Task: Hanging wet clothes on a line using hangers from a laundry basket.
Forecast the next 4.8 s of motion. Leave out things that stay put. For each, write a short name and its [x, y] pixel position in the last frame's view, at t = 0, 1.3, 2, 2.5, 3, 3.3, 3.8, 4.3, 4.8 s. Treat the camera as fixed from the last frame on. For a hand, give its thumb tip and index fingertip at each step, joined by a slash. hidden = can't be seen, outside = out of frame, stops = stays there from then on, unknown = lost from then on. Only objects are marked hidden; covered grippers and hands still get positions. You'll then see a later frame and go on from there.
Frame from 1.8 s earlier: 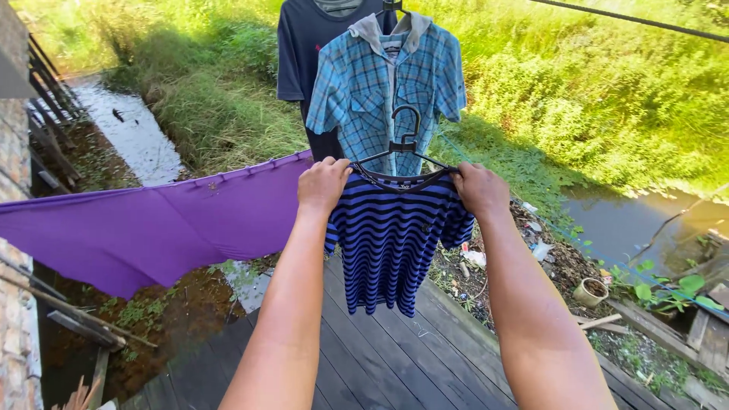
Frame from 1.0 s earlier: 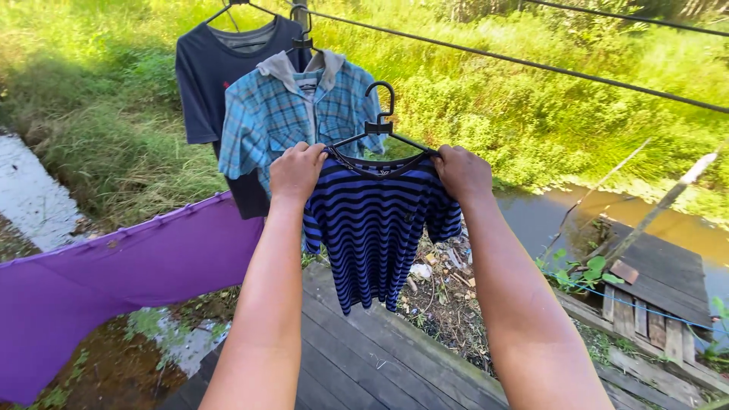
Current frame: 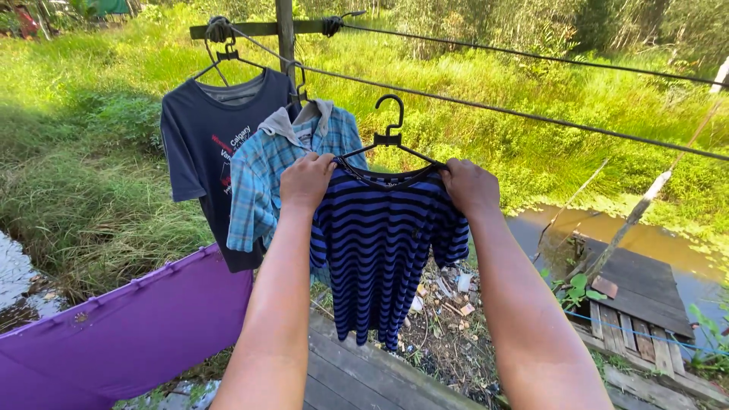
blue and black striped T-shirt on a hanger: [382, 245] [387, 252] [383, 247] [381, 254] [379, 257] [376, 250] [373, 240] [347, 238] [347, 238]
left hand: [335, 164]/[331, 158] [341, 169]/[337, 163] [332, 165]/[324, 163] [329, 180]/[324, 176] [332, 181]/[324, 168] [337, 187]/[322, 160] [340, 190]/[324, 164] [338, 200]/[322, 173] [353, 231]/[335, 203]
right hand: [440, 169]/[451, 172] [445, 174]/[454, 177] [437, 166]/[447, 168] [432, 179]/[440, 178] [430, 185]/[439, 178] [427, 190]/[437, 168] [415, 198]/[426, 173] [399, 210]/[410, 187] [387, 231]/[401, 209]

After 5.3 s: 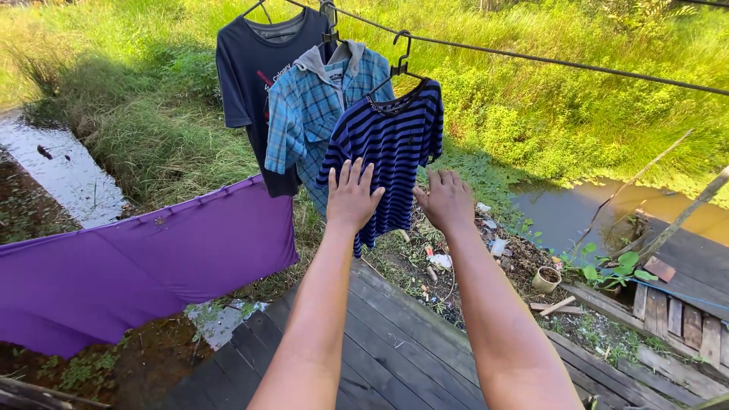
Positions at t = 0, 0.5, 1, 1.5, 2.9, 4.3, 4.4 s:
left hand: [382, 189]/[369, 162] [388, 214]/[372, 185] [417, 250]/[394, 223] [428, 280]/[400, 251] [511, 363]/[472, 328] [531, 391]/[496, 351] [527, 388]/[496, 349]
right hand: [414, 189]/[432, 167] [416, 213]/[435, 191] [441, 250]/[453, 223] [452, 278]/[461, 247] [539, 369]/[537, 323] [555, 397]/[556, 359] [552, 401]/[554, 362]

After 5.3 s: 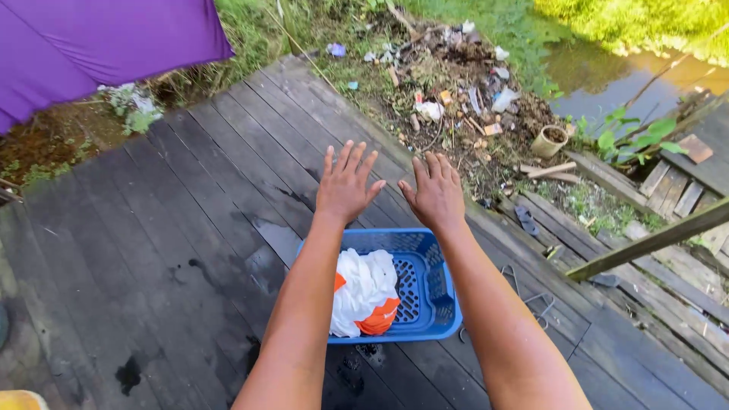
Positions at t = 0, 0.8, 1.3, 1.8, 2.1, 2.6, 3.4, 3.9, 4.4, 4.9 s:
orange and white T-shirt: [376, 317] [376, 317] [376, 317] [378, 331] [407, 322] [419, 322] [411, 304] [403, 309] [409, 307] [408, 301]
white garment: [364, 282] [364, 282] [376, 287] [395, 279] [416, 283] [449, 292] [446, 285] [443, 264] [444, 305] [444, 305]
left hand: [383, 184]/[373, 153] [383, 254]/[376, 234] [365, 291]/[365, 262] [391, 248]/[391, 247] [418, 239]/[424, 236] [424, 244]/[432, 238] [400, 286]/[396, 277] [438, 297]/[432, 253] [400, 278]/[400, 275] [408, 292]/[402, 281]
right hand: [400, 182]/[417, 157] [387, 256]/[395, 236] [382, 280]/[386, 264] [408, 245]/[411, 244] [431, 235]/[431, 234] [447, 252]/[453, 245] [448, 285]/[450, 286] [470, 244]/[464, 244] [423, 291]/[424, 283] [417, 259]/[420, 259]

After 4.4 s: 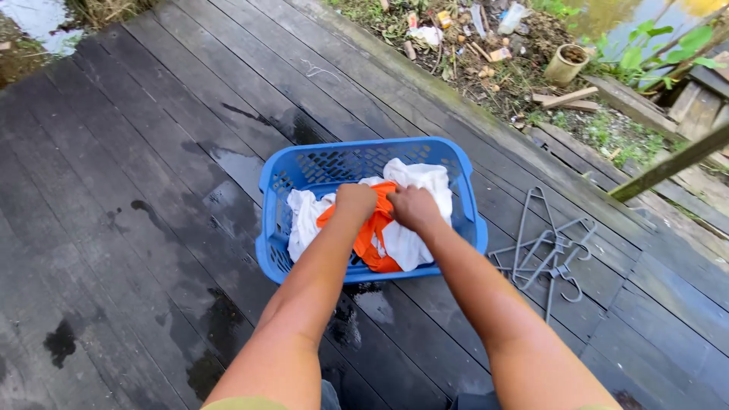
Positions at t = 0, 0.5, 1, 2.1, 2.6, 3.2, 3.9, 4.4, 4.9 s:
orange and white T-shirt: [374, 231] [372, 223] [379, 178] [362, 216] [366, 218] [375, 227] [372, 206] [389, 222] [403, 250]
left hand: [363, 202]/[364, 200] [372, 215]/[366, 204] [383, 145]/[376, 150] [364, 165]/[368, 157] [364, 166]/[365, 159] [396, 190]/[382, 161] [339, 135]/[334, 144] [366, 129]/[357, 141] [470, 210]/[465, 192]
right hand: [392, 211]/[393, 201] [383, 175]/[388, 177] [407, 155]/[416, 146] [403, 183]/[414, 201] [392, 179]/[391, 176] [408, 149]/[396, 160] [416, 151]/[408, 156] [410, 182]/[410, 188] [486, 221]/[488, 216]

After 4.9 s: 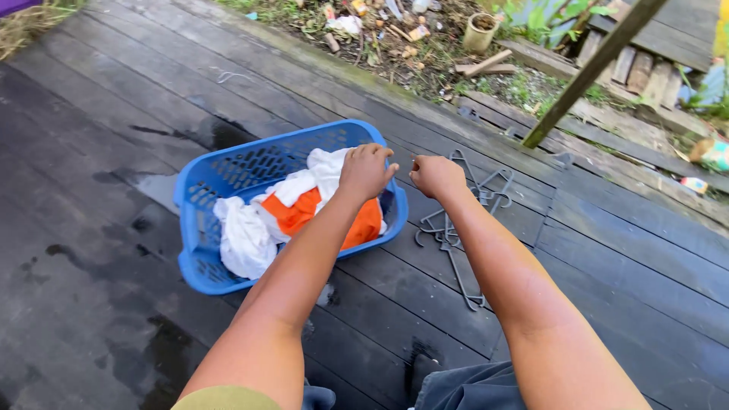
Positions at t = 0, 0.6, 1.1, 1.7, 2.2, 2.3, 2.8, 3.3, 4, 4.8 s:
orange and white T-shirt: [313, 211] [313, 211] [313, 211] [313, 211] [313, 211] [313, 211] [313, 211] [338, 221] [330, 226] [290, 249]
black plastic hanger: [467, 184] [467, 184] [473, 191] [471, 168] [454, 124] [438, 116] [350, 152] [338, 184] [351, 168] [342, 177]
left hand: [396, 168]/[390, 153] [443, 235]/[443, 221] [439, 239]/[440, 235] [446, 212]/[441, 203] [435, 194]/[426, 180] [422, 189]/[411, 175] [339, 192]/[330, 178] [332, 223]/[327, 221] [291, 175]/[286, 179] [267, 180]/[263, 180]
right hand: [413, 176]/[416, 172] [456, 219]/[453, 216] [467, 244]/[457, 231] [459, 205]/[470, 196] [460, 142]/[458, 141] [449, 136]/[444, 134] [368, 149]/[372, 155] [349, 173]/[351, 185] [371, 146]/[366, 147] [338, 142]/[357, 146]

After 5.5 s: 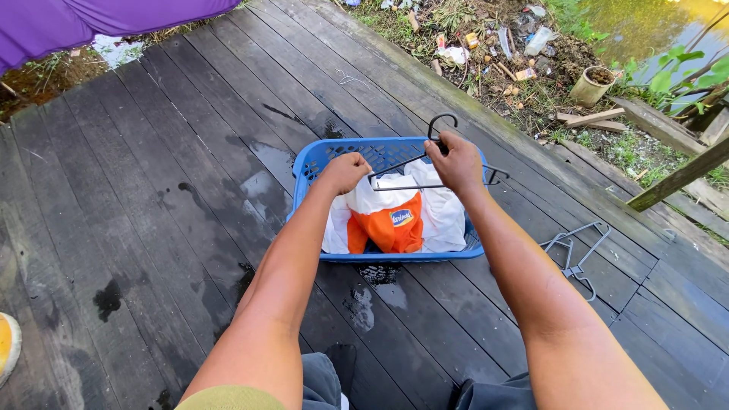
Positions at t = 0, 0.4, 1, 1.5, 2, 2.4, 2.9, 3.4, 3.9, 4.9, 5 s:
orange and white T-shirt: [387, 216] [385, 218] [380, 222] [374, 217] [375, 205] [374, 202] [378, 209] [379, 203] [390, 194] [387, 209] [387, 210]
black plastic hanger: [433, 171] [408, 184] [402, 206] [379, 185] [363, 154] [355, 146] [370, 158] [383, 144] [386, 114] [404, 133] [404, 131]
left hand: [369, 169]/[363, 171] [390, 167]/[385, 168] [413, 182]/[399, 183] [386, 160]/[375, 167] [361, 135]/[353, 145] [353, 129]/[347, 136] [374, 143]/[362, 149] [375, 137]/[362, 127] [349, 125]/[344, 120] [372, 137]/[364, 135] [375, 138]/[370, 134]
right hand: [425, 143]/[440, 151] [398, 157]/[409, 160] [400, 196]/[389, 185] [413, 192]/[414, 193] [434, 164]/[434, 152] [447, 144]/[447, 140] [408, 156]/[411, 154] [421, 158]/[426, 159] [443, 145]/[452, 137] [437, 148]/[443, 147] [436, 146]/[442, 144]

